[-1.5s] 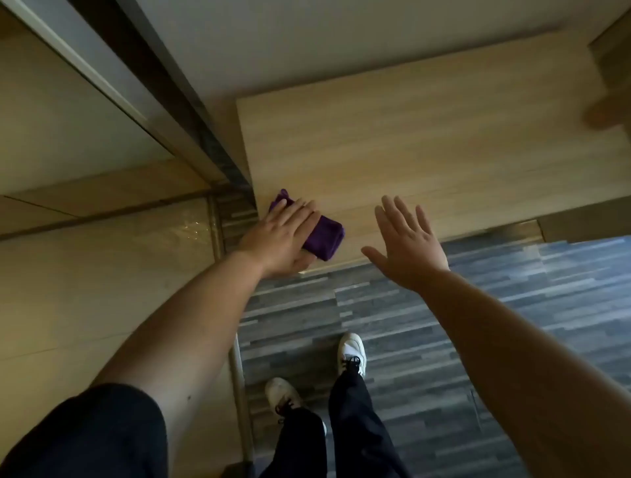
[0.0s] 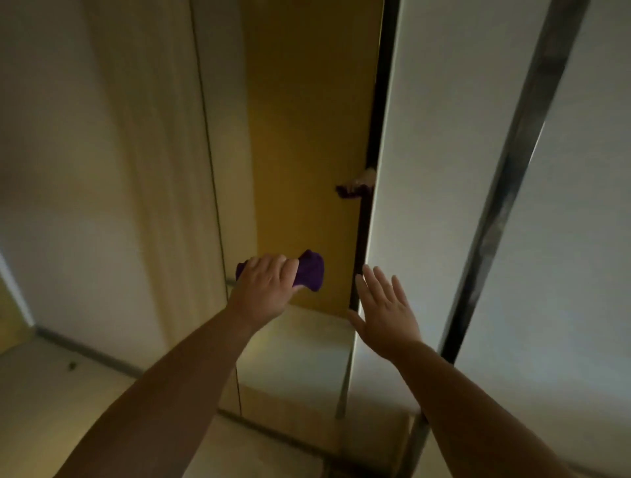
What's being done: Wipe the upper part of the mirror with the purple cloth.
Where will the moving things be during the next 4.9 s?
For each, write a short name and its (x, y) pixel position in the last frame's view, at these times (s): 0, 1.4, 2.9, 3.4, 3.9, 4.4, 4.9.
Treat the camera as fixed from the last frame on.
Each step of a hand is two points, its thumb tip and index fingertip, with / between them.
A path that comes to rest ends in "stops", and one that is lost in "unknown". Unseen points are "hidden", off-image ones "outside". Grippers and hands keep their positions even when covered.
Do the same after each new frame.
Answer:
purple cloth: (284, 271) (216, 31) (230, 128) outside (265, 99) (273, 72) outside
left hand: (297, 289)/(284, 268) (229, 41)/(213, 21) (239, 138)/(239, 118) outside (278, 112)/(275, 84) (282, 78)/(281, 58) outside
right hand: (348, 306)/(359, 272) (284, 35)/outside (301, 24)/outside (314, 29)/outside (317, 30)/outside (349, 41)/(364, 9) (353, 42)/(366, 13)

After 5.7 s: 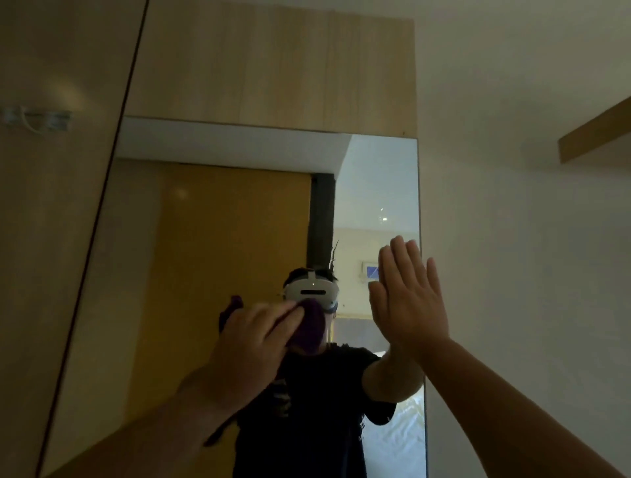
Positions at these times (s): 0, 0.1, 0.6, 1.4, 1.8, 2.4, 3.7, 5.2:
purple cloth: (276, 324) (289, 247) (349, 164) (340, 293) (374, 140) (369, 381) (80, 338) (197, 319)
left hand: (285, 329)/(294, 304) (299, 259)/(303, 229) (375, 176)/(373, 147) (351, 306)/(359, 275) (399, 143)/(395, 115) (392, 409)/(398, 365) (97, 348)/(103, 317) (218, 339)/(223, 301)
right hand: (377, 279)/(389, 247) (378, 277)/(389, 247) (395, 278)/(400, 247) (424, 275)/(432, 251) (424, 277)/(432, 250) (425, 276)/(434, 248) (189, 412)/(212, 367) (286, 415)/(299, 369)

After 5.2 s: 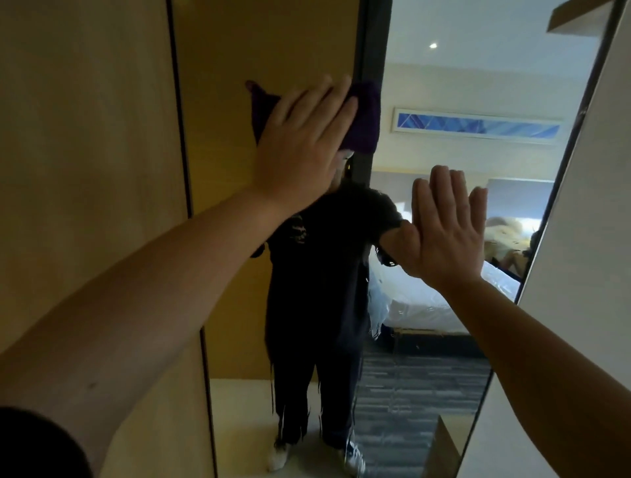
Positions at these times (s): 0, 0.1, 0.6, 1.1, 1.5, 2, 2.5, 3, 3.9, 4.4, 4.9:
purple cloth: (317, 118) (322, 181) (308, 331) (402, 87) (367, 285) (371, 323) (465, 123) (403, 357) (517, 139) (464, 355) (404, 349)
left hand: (342, 143)/(348, 95) (347, 202)/(351, 159) (317, 340)/(335, 322) (418, 112)/(428, 64) (384, 306)/(396, 274) (377, 321)/(395, 307) (488, 148)/(498, 100) (416, 368)/(430, 348) (538, 159)/(557, 116) (478, 371)/(496, 349) (412, 360)/(426, 339)
right hand: (407, 220)/(426, 177) (407, 219)/(427, 176) (456, 225)/(477, 184) (472, 228)/(501, 187) (474, 226)/(499, 189) (492, 251)/(509, 215) (492, 253)/(506, 217) (501, 253)/(512, 219) (550, 247)/(573, 212) (557, 245)/(576, 210) (531, 314)/(546, 273)

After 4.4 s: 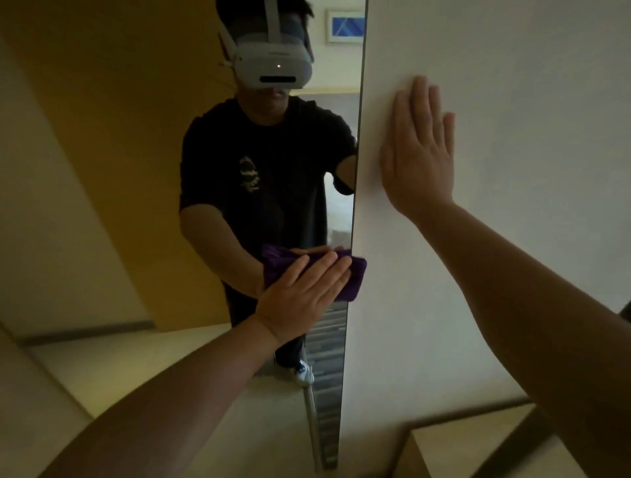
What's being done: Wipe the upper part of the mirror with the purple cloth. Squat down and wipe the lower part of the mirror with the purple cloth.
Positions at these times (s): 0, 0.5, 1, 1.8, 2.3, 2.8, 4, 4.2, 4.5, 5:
purple cloth: (314, 276) (222, 282) outside (17, 376) (41, 410) (46, 286) (96, 340) (108, 269) (173, 345) (199, 411)
left hand: (330, 289)/(345, 264) (228, 293)/(250, 267) outside/(14, 315) (19, 388)/(23, 342) (48, 422)/(46, 379) (80, 296)/(58, 259) (117, 342)/(101, 328) (134, 281)/(123, 251) (197, 357)/(191, 331) (207, 415)/(219, 399)
right hand: (390, 137)/(408, 90) (357, 222)/(369, 172) (169, 331)/(185, 282) (169, 369)/(162, 342) (184, 344)/(196, 312) (193, 338)/(201, 312) (234, 341)/(249, 310) (236, 338)/(249, 310) (236, 345)/(248, 313) (281, 355)/(303, 324)

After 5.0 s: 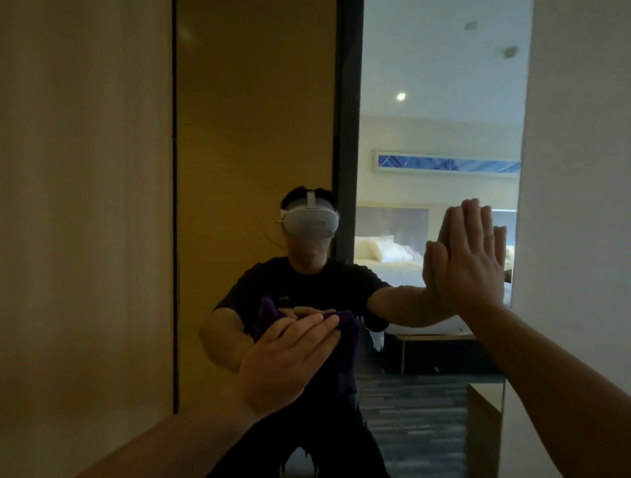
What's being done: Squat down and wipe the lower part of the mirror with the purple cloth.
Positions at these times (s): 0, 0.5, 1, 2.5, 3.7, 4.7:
purple cloth: (307, 338) (358, 99) (371, 162) (426, 183) (473, 145) (348, 390)
left hand: (317, 346)/(336, 326) (370, 117)/(375, 88) (395, 184)/(398, 146) (453, 204)/(454, 165) (498, 160)/(501, 123) (355, 396)/(374, 372)
right hand: (438, 239)/(461, 207) (439, 241)/(460, 207) (440, 241)/(462, 208) (482, 249)/(490, 218) (519, 251)/(545, 223) (496, 304)/(517, 271)

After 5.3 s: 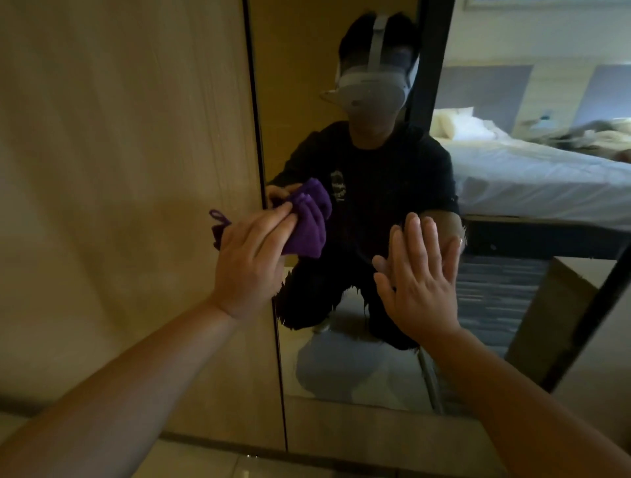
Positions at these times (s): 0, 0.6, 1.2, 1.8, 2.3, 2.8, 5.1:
purple cloth: (273, 230) (313, 271) (311, 323) (360, 271) (358, 372) (466, 113) (480, 327)
left hand: (288, 234)/(291, 211) (328, 283)/(340, 262) (320, 326)/(337, 313) (378, 284)/(392, 263) (360, 382)/(386, 368) (456, 136)/(476, 91) (505, 346)/(517, 331)
right hand: (381, 268)/(399, 226) (377, 268)/(401, 226) (446, 271)/(466, 227) (465, 265)/(486, 228) (466, 267)/(485, 228) (548, 266)/(580, 222) outside

